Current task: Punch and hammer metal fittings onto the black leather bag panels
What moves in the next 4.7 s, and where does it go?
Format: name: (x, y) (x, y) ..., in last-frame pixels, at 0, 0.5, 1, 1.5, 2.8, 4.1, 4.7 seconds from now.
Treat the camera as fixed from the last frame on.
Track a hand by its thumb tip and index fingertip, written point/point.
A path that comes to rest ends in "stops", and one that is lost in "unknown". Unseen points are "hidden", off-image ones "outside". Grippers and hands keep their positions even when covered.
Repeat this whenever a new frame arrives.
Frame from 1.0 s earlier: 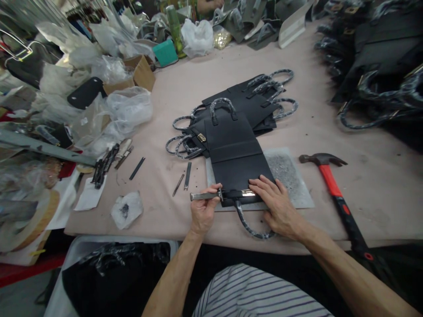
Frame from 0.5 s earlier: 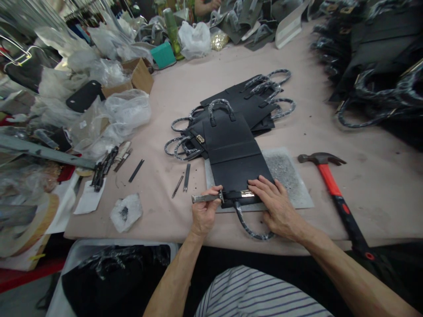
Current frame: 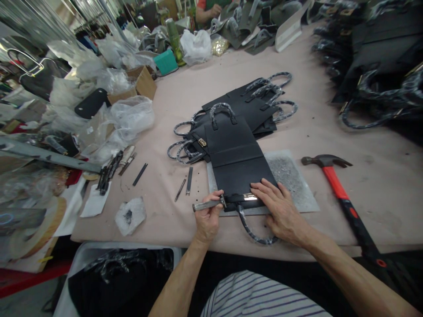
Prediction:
metal punch tool with guide: (210, 204) (210, 203) (209, 202) (213, 204) (214, 201) (223, 193) (208, 192)
left hand: (221, 204)/(220, 200) (221, 202)/(219, 199) (221, 202)/(220, 199) (224, 203)/(222, 200) (225, 202)/(225, 199) (229, 199)/(232, 196) (220, 196)/(220, 194)
right hand: (273, 215)/(251, 193) (272, 215)/(250, 190) (272, 215)/(250, 191) (272, 215)/(250, 192) (271, 214)/(250, 192) (336, 196)/(338, 186) (241, 216)/(232, 208)

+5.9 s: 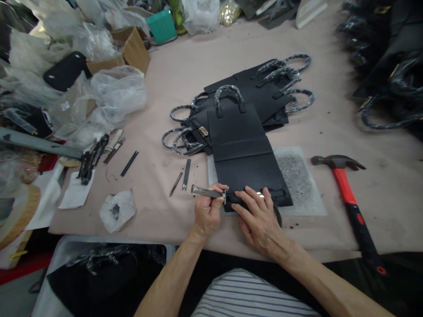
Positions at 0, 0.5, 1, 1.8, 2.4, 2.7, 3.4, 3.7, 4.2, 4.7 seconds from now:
right hand: (242, 217)/(231, 207) (242, 216)/(231, 207) (241, 216)/(231, 208) (233, 189)/(240, 187) (241, 187)/(238, 187) (241, 187)/(238, 187) (242, 186)/(238, 187) (242, 187)/(238, 187) (249, 217)/(237, 215) (247, 217)/(233, 209)

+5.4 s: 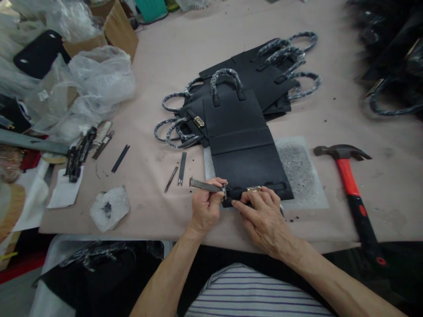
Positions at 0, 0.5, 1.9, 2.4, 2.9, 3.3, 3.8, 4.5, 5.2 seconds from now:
black leather bag panel with handles: (242, 145) (242, 145) (247, 148) (257, 162) (274, 170) (283, 174) (288, 175) (267, 166) (246, 155)
metal punch tool with guide: (208, 187) (208, 187) (198, 181) (193, 180) stops
left hand: (222, 191)/(223, 188) (222, 191)/(223, 189) (211, 185)/(210, 183) (229, 196)/(224, 205) (283, 215)/(262, 225) (300, 224)/(271, 233) (312, 227)/(276, 235) (279, 206)/(259, 224) (242, 188)/(234, 205)
right hand: (245, 211)/(231, 204) (245, 212)/(231, 204) (255, 223)/(246, 207) (283, 245)/(278, 236) (296, 270)/(277, 254) (303, 255)/(292, 243) (306, 254)/(295, 242) (280, 237)/(272, 232) (250, 221)/(243, 219)

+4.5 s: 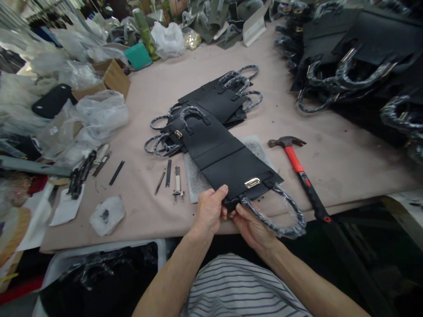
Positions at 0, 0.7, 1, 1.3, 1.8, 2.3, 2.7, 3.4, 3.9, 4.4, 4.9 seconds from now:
black leather bag panel with handles: (221, 156) (209, 151) stops
metal punch tool with guide: (178, 181) (178, 181) (178, 181) (178, 181) (178, 181) (178, 181) (175, 175) (182, 188) (186, 192) stops
left hand: (231, 182)/(223, 200) (212, 178)/(207, 192) (209, 183)/(204, 193) (205, 181)/(201, 190) (196, 178)/(192, 184) (181, 187)/(177, 189) (183, 177)/(180, 178) (193, 187)/(190, 185) (196, 190)/(194, 187) (196, 192)/(197, 189) (197, 191)/(197, 188)
right hand: (236, 205)/(234, 205) (215, 198)/(214, 201) (200, 237)/(197, 244) (228, 189)/(224, 184) (222, 182)/(218, 175) stops

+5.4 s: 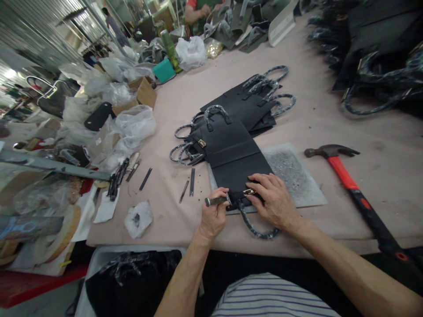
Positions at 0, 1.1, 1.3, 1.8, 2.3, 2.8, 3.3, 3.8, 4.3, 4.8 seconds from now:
metal punch tool with guide: (217, 201) (226, 192) (231, 191) (227, 190) (230, 193) (228, 190) (226, 193) (205, 186) (206, 193) (204, 199)
claw hammer with red and black handle: (354, 191) (356, 194) (351, 195) (337, 194) (299, 213) (331, 178) (357, 188) (359, 196) stops
left hand: (226, 200)/(228, 198) (229, 201)/(233, 196) (230, 201)/(235, 198) (229, 201)/(233, 196) (230, 201)/(233, 197) (229, 200)/(234, 195) (231, 199)/(234, 191) (216, 188)/(215, 186) (216, 193)/(214, 194) (211, 198)/(207, 195)
right hand: (249, 195)/(246, 186) (336, 185)/(342, 181) (339, 191)/(355, 193) (316, 206)/(326, 214) (293, 217)/(315, 229) (314, 191)/(328, 204) (307, 181)/(306, 170) (256, 191)/(248, 176) (257, 191)/(252, 178) (255, 191)/(251, 179)

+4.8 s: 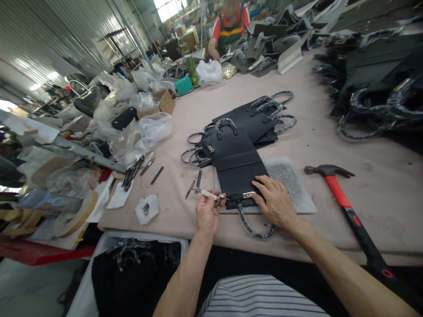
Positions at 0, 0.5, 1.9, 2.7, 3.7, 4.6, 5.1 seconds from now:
metal punch tool with guide: (209, 195) (205, 196) (236, 178) stops
left hand: (215, 194)/(211, 192) (214, 197)/(210, 193) (246, 181)/(239, 178) (250, 183)/(245, 181) stops
right hand: (254, 193)/(251, 183) (270, 199)/(266, 188) (274, 206)/(265, 201) (277, 209)/(264, 200) (276, 209)/(262, 200) (276, 208)/(262, 200) (273, 203)/(265, 195)

